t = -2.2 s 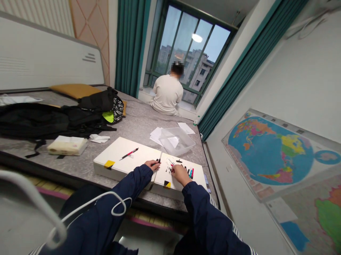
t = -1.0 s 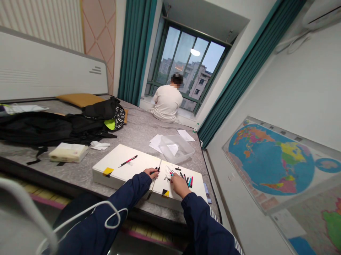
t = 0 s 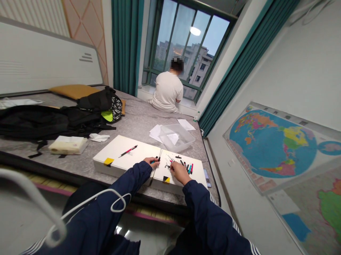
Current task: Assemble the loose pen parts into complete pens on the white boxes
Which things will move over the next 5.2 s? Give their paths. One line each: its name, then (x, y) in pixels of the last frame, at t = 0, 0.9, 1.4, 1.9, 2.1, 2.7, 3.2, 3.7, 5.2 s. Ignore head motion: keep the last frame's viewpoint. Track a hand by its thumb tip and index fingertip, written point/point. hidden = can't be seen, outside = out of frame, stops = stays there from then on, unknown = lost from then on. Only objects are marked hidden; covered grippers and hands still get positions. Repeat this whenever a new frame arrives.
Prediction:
right hand: (172, 169)/(172, 169) (185, 176)/(184, 173) (181, 174)/(179, 173) unknown

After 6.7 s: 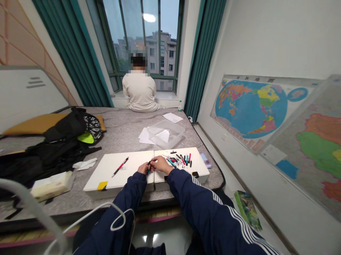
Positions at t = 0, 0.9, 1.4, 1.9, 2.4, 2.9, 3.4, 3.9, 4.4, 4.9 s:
right hand: (152, 163)/(150, 164) (162, 159)/(159, 158) (155, 162)/(153, 155) (187, 168)/(184, 166) (181, 168)/(178, 164) (165, 162)/(164, 162) (165, 161)/(164, 162) (166, 162)/(165, 164) (167, 160)/(165, 159) (166, 161)/(164, 160)

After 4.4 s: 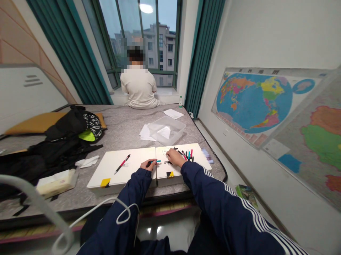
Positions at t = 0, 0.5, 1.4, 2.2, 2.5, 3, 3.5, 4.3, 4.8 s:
right hand: (169, 157)/(167, 156) (168, 157)/(166, 157) (169, 153)/(169, 151) (178, 157)/(177, 157) (173, 157)/(177, 157) (173, 156)/(175, 156) (175, 156)/(176, 154) (199, 153)/(197, 154) (190, 153)/(188, 154)

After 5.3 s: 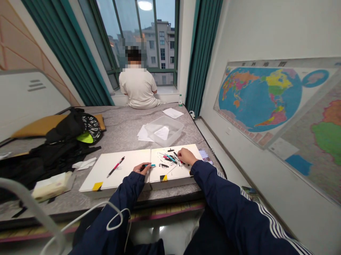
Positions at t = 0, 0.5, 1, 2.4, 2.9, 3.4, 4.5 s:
right hand: (180, 157)/(179, 158) (178, 155)/(178, 156) (176, 156)/(176, 155) (195, 150)/(195, 145) (189, 141)/(188, 141) unknown

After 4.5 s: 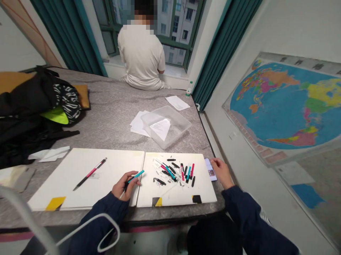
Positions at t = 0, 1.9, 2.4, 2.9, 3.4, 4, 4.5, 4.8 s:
teal and black pen: (134, 178) (143, 153) (135, 155) (136, 154) (147, 168) (148, 199) (119, 180) (120, 179)
white box with yellow and black tape: (175, 180) (175, 180) (175, 180) (175, 180) (175, 180) (175, 180) (178, 191) (179, 189)
left hand: (137, 177)/(137, 173) (146, 154)/(148, 156) (138, 154)/(141, 159) (137, 154)/(141, 159) (148, 169)/(150, 171) (150, 203)/(152, 200) (124, 182)/(127, 182) (124, 179)/(128, 180)
right hand: (211, 160)/(209, 161) (217, 176)/(214, 171) (165, 156)/(170, 157) (171, 153)/(173, 154) (157, 168)/(161, 168) (155, 203)/(163, 200) (185, 233)/(185, 245) (180, 232)/(179, 233)

